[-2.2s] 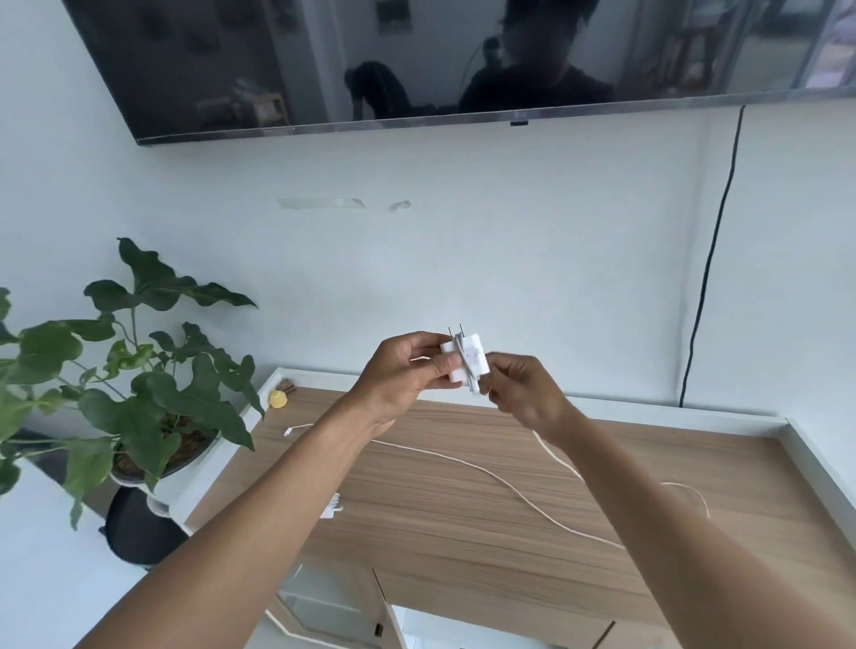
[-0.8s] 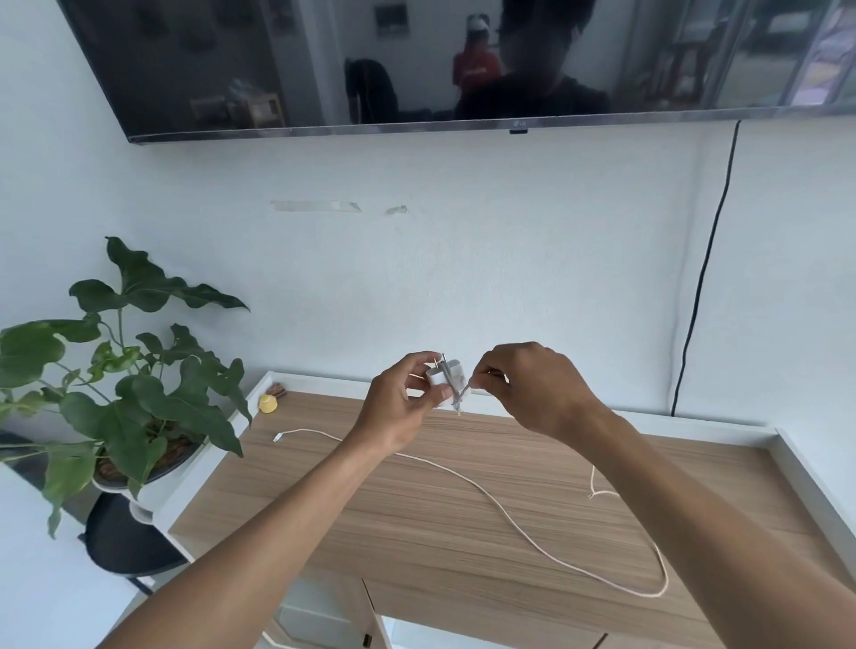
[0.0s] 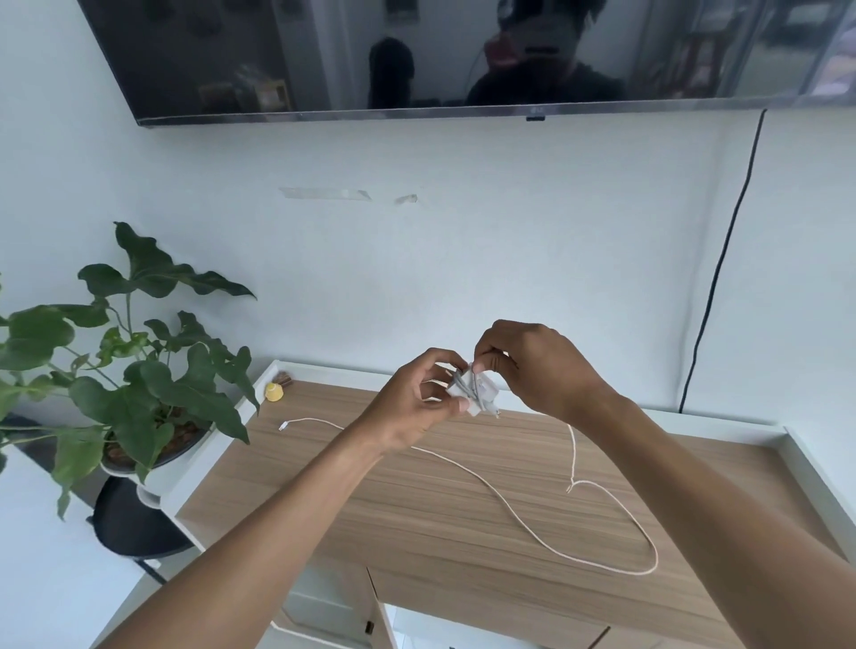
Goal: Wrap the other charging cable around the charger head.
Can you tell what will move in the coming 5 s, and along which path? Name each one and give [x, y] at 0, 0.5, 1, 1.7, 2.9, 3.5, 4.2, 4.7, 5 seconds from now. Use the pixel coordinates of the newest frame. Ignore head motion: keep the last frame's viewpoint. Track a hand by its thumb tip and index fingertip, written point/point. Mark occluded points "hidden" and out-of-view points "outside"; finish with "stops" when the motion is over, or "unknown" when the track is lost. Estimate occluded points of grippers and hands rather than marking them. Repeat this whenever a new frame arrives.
white charger with cable: [475, 391] [480, 381] [471, 386] [475, 383] [482, 361] [471, 342] [491, 368] [476, 358] [482, 361]
left hand: [469, 406]/[467, 370] [480, 391]/[472, 347] [473, 398]/[481, 364] [469, 399]/[474, 356] [473, 367]/[470, 344] [455, 340]/[457, 336] [472, 358]/[476, 343] [459, 350]/[464, 338] [469, 356]/[471, 341]
right hand: [488, 354]/[478, 367] [498, 345]/[494, 358] [483, 360]/[478, 370] [483, 352]/[475, 368] [487, 355]/[480, 347] [477, 377]/[466, 378] [512, 355]/[501, 362] [493, 328]/[487, 349] [506, 324]/[490, 343]

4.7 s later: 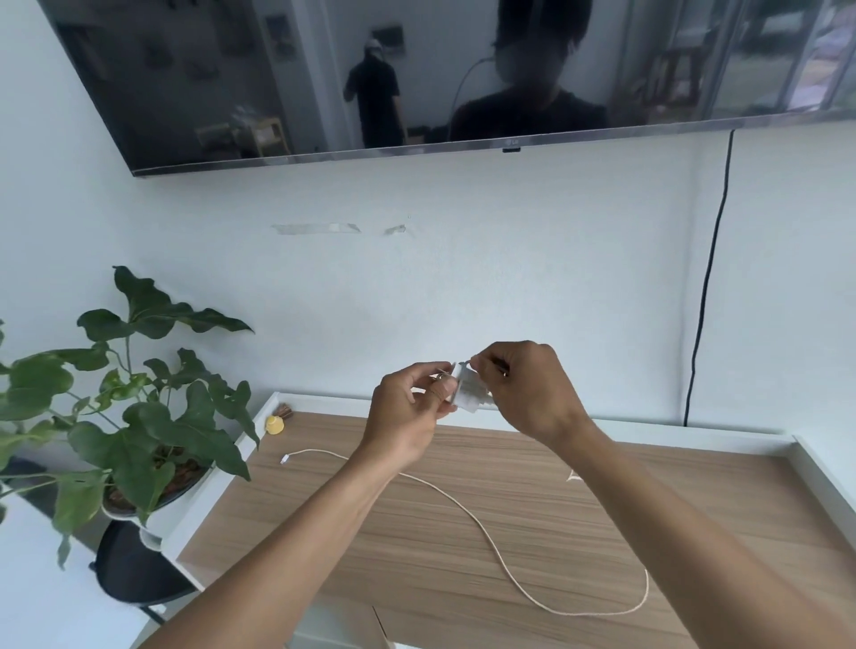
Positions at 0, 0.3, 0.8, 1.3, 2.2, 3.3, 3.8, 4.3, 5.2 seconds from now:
white charger with cable: [467, 387] [473, 390] [463, 376] [465, 391] [481, 409] [453, 375] [454, 371] [456, 388] [451, 374]
left hand: [450, 379]/[454, 367] [460, 385]/[461, 369] [450, 372]/[461, 385] [452, 386]/[456, 390] [464, 400]/[466, 393] [437, 369]/[445, 357] [436, 363]/[449, 353] [438, 374]/[450, 362] [439, 364]/[452, 346]
right hand: [481, 357]/[477, 377] [494, 352]/[479, 371] [466, 391]/[460, 410] [467, 430]/[463, 433] [489, 377]/[499, 403] [468, 392]/[453, 382] [464, 396]/[462, 412] [472, 357]/[467, 379] [467, 374]/[453, 365]

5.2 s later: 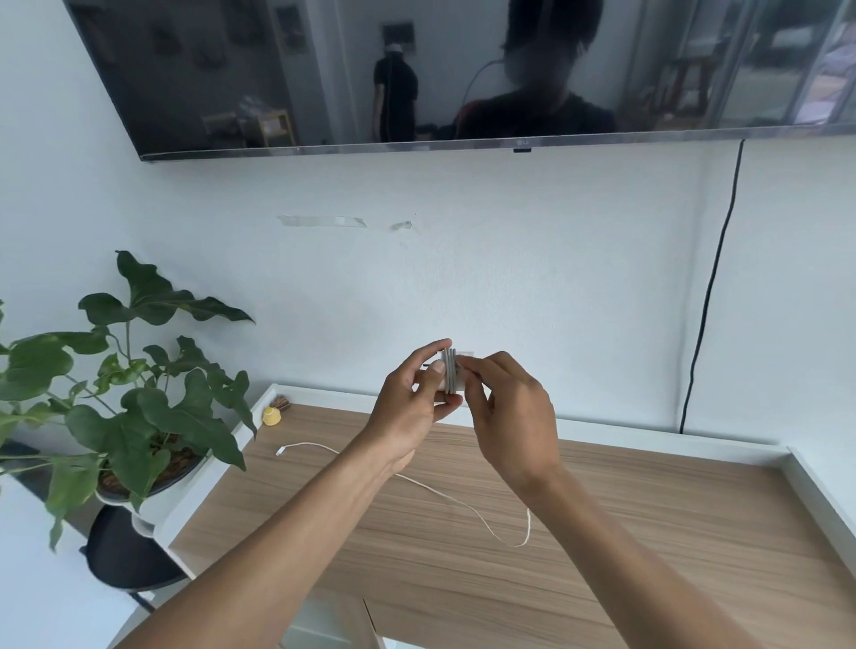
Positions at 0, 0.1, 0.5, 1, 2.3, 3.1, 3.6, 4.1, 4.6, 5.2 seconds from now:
white charger with cable: [453, 371] [451, 365] [462, 372] [465, 390] [473, 392] [486, 387] [472, 398] [462, 368] [494, 390] [480, 396]
left hand: [442, 361]/[455, 343] [437, 358]/[449, 343] [447, 361]/[467, 346] [453, 373]/[471, 361] [458, 373]/[479, 365] [469, 369]/[494, 361] [461, 377]/[481, 371] [443, 351]/[461, 342] [481, 373]/[502, 365] [466, 376]/[483, 368]
right hand: [470, 372]/[456, 362] [468, 384]/[457, 378] [471, 395]/[470, 411] [485, 365]/[485, 390] [500, 372]/[490, 390] [500, 403]/[505, 431] [509, 380]/[495, 395] [479, 411]/[467, 393] [519, 400]/[513, 415] [504, 363]/[506, 389]

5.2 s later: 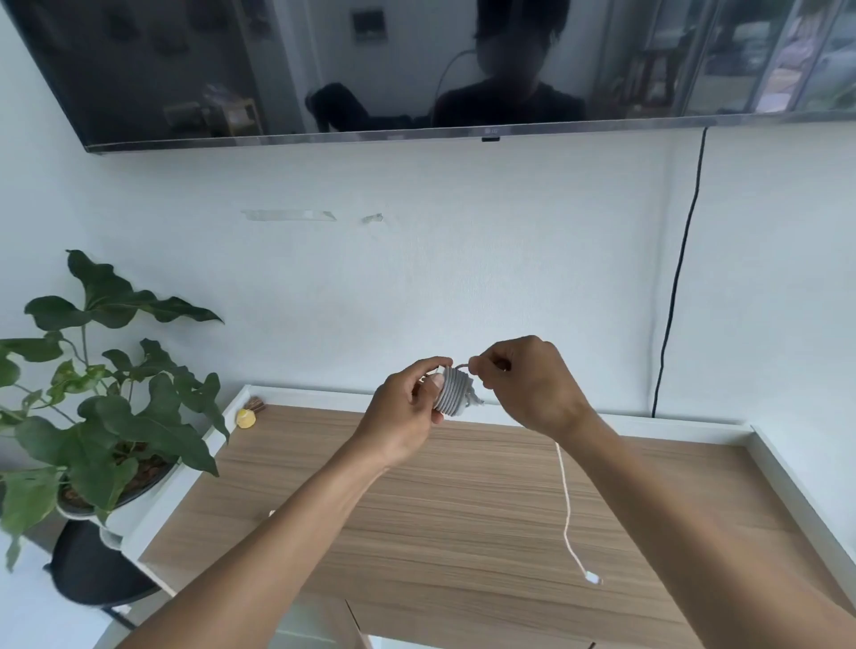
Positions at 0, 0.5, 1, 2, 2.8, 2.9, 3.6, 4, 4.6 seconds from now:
white charger with cable: [453, 391] [456, 367] [475, 415] [472, 402] [456, 377] [460, 377] [458, 387] [482, 410] [446, 368]
left hand: [439, 371]/[457, 362] [435, 349]/[457, 339] [466, 393]/[473, 380] [453, 386]/[468, 385] [436, 365]/[450, 371] [439, 367]/[452, 358] [464, 383]/[470, 367] [477, 408]/[493, 380] [440, 374]/[449, 345]
right hand: [476, 356]/[480, 383] [451, 406]/[453, 431] [485, 374]/[486, 390] [502, 400]/[493, 413] [463, 415]/[463, 438] [463, 416]/[464, 438] [503, 412]/[498, 416] [526, 376]/[521, 371] [487, 444]/[480, 435]

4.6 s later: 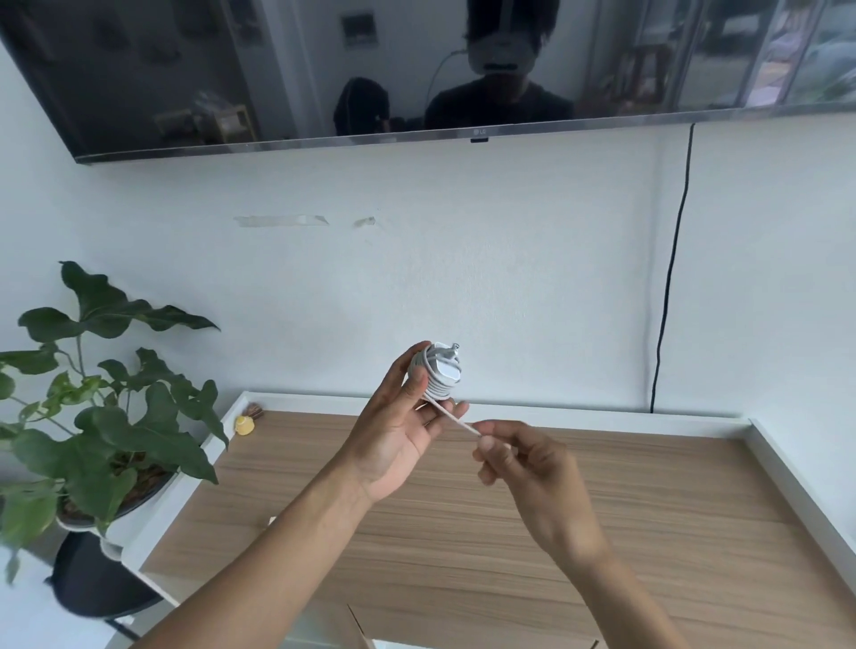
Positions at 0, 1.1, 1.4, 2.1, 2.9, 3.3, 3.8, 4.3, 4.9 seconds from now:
white charger with cable: [440, 369] [445, 370] [441, 363] [435, 365] [424, 367] [415, 369] [405, 375] stops
left hand: [433, 376]/[443, 346] [423, 375]/[454, 339] [422, 365]/[452, 338] [421, 372]/[442, 336] [410, 369]/[433, 338] [404, 368]/[420, 333] [392, 377]/[407, 341] [393, 391]/[412, 351] [396, 378]/[429, 350]
right hand: [483, 444]/[475, 436] [493, 348]/[470, 310] [476, 344]/[474, 339] [472, 350]/[456, 351] [455, 366]/[448, 350] [444, 366]/[438, 365] [444, 369]/[429, 366] [448, 372]/[437, 374] [447, 366]/[440, 365]

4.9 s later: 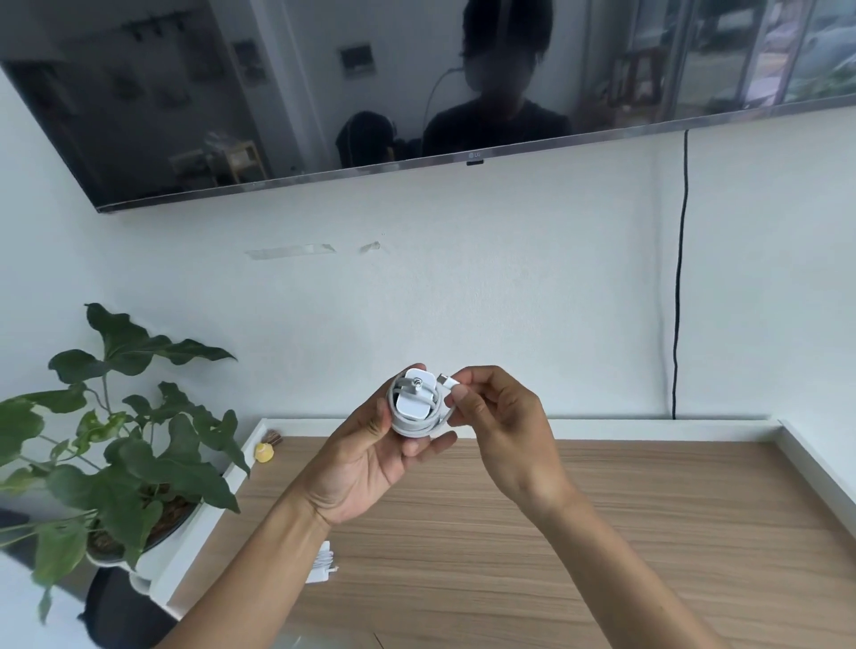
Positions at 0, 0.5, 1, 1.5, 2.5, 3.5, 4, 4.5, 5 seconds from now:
white charger with cable: [419, 400] [427, 379] [413, 371] [424, 385] [414, 380] [423, 381] [342, 351] [326, 322] [327, 313]
left hand: [405, 403]/[437, 372] [417, 379]/[437, 352] [408, 370]/[423, 352] [423, 380]/[439, 361] [398, 371]/[431, 363] [414, 364]/[450, 364] [333, 338]/[375, 343] [322, 309]/[346, 311] [322, 299]/[351, 297]
right hand: [456, 387]/[449, 387] [478, 363]/[468, 363] [475, 392]/[458, 378] [494, 353]/[478, 345] [467, 432]/[452, 424] [463, 353]/[450, 343] [373, 322]/[365, 323] [357, 296]/[337, 306] [348, 291]/[338, 298]

